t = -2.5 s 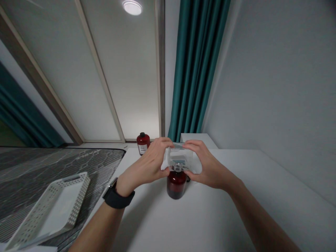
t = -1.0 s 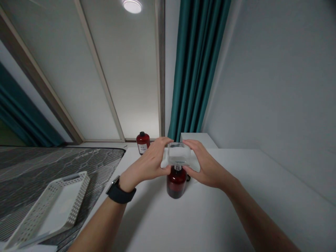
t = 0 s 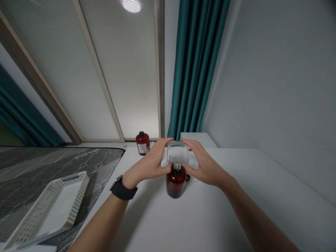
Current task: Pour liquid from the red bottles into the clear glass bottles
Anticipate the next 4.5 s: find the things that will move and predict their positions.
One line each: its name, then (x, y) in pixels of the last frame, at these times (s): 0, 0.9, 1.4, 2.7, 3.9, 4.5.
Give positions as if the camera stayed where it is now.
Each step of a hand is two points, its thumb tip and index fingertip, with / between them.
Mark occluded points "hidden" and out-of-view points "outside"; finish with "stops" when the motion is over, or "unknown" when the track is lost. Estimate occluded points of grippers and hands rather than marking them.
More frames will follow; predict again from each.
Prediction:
left hand: (170, 164)/(176, 140) (171, 170)/(174, 141) (170, 171)/(175, 144) (171, 174)/(175, 146) stops
right hand: (185, 163)/(180, 140) (186, 169)/(183, 146) (187, 171)/(184, 150) (186, 172)/(184, 153) stops

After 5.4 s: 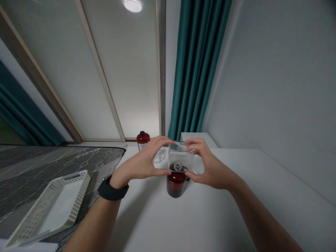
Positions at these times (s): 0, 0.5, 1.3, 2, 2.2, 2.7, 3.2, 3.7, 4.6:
clear square glass bottle: (181, 157) (179, 154) (177, 151) (174, 154) (174, 155) (168, 153) (160, 158) (153, 172) (153, 183)
dark red bottle: (176, 181) (176, 181) (176, 181) (176, 181) (176, 181) (176, 181) (176, 181) (175, 183) (172, 173)
left hand: (173, 174)/(178, 145) (172, 166)/(174, 140) (169, 159)/(171, 137) (170, 163)/(174, 145) (169, 164)/(172, 147) (164, 162)/(166, 147) (157, 167)/(157, 154) (150, 181)/(150, 167) (147, 191)/(150, 176)
right hand: (187, 172)/(185, 152) (186, 166)/(183, 142) (182, 162)/(182, 140) (179, 154)/(181, 147) (179, 154)/(179, 148) (181, 153)/(179, 148) (182, 156)/(178, 148) (186, 176)/(183, 162) (175, 175)/(178, 155)

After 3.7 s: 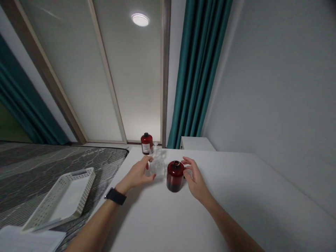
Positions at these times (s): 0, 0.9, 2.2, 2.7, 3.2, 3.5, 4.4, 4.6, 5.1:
clear square glass bottle: (156, 167) (156, 176) (158, 178) (166, 181) (166, 181) (167, 181) (168, 183) (171, 185) (175, 191)
dark red bottle: (175, 176) (173, 168) (172, 161) stops
white pump cap: (193, 173) (193, 173) (193, 173) (194, 173) (195, 174) (194, 173) (189, 172) (189, 173) (178, 182)
left hand: (154, 174)/(154, 162) (151, 183)/(153, 171) (153, 184)/(155, 173) (162, 188)/(163, 175) (162, 188)/(163, 174) (162, 189)/(163, 175) (163, 191)/(165, 174) (165, 194)/(167, 175) (171, 199)/(173, 181)
right hand: (184, 170)/(182, 159) (175, 170)/(178, 153) (190, 168)/(186, 164) (192, 174)/(183, 170) (191, 177)/(191, 171) (193, 175)/(191, 171) (196, 166)/(185, 169) (194, 168)/(185, 171) (176, 182)/(173, 180)

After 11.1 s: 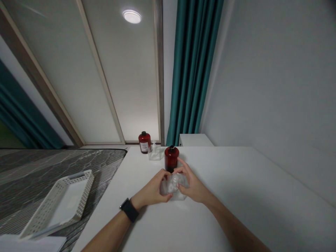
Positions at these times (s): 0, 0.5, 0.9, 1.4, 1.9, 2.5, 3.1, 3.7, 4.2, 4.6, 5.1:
left hand: (170, 195)/(173, 179) (170, 196)/(172, 179) (169, 196)/(172, 180) (169, 196)/(171, 179) (169, 196)/(171, 179) (169, 195)/(171, 179) (168, 193)/(170, 179) (170, 194)/(172, 178) (164, 183)/(167, 173) (167, 193)/(168, 174) (169, 195)/(170, 177)
right hand: (176, 186)/(178, 159) (178, 183)/(177, 161) (177, 182)/(176, 162) (176, 183)/(175, 163) (178, 181)/(177, 161) (175, 183)/(174, 164) (175, 182)/(173, 166) (175, 183)/(172, 167) (176, 192)/(171, 166) (173, 192)/(171, 167) (173, 181)/(175, 161)

